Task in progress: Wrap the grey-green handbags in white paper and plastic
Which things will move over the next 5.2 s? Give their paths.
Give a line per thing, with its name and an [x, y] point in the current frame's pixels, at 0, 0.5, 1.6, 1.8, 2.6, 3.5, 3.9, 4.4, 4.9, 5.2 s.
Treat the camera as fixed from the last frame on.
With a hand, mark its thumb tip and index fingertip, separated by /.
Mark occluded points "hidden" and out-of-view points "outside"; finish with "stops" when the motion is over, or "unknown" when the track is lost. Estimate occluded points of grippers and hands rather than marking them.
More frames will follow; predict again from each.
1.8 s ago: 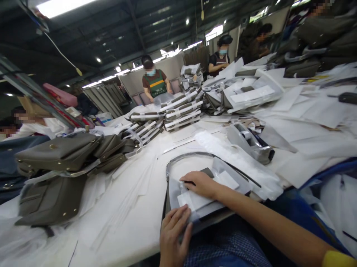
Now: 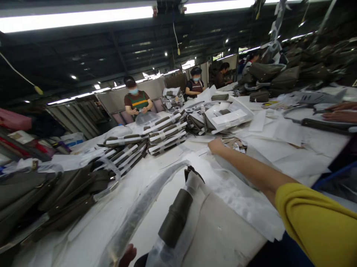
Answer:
paper hang tags with string loop: hidden [202, 130] [261, 163] [289, 185] [259, 216] [244, 210] [247, 208] [252, 195] [268, 229] [261, 227]

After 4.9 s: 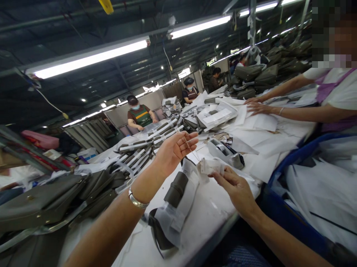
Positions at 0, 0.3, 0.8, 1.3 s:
paper hang tags with string loop: [211, 167] [209, 167] [195, 193] [176, 201]
left hand: [187, 133]/[189, 135] [192, 139]/[193, 143] [174, 148]/[178, 153] [142, 196]/[144, 190]
right hand: [213, 173]/[208, 176] [218, 173]/[214, 170] [189, 173]/[185, 175] [163, 190]/[165, 194]

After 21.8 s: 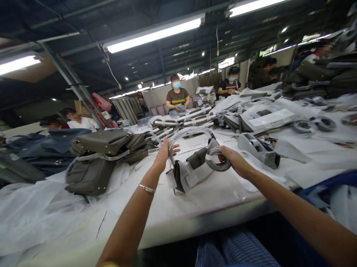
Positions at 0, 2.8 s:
coiled strap in plastic: [218, 158] [178, 153]
left hand: [166, 138]/[175, 141] [167, 141]/[172, 150]
right hand: [222, 147]/[215, 152] [271, 128]/[270, 130]

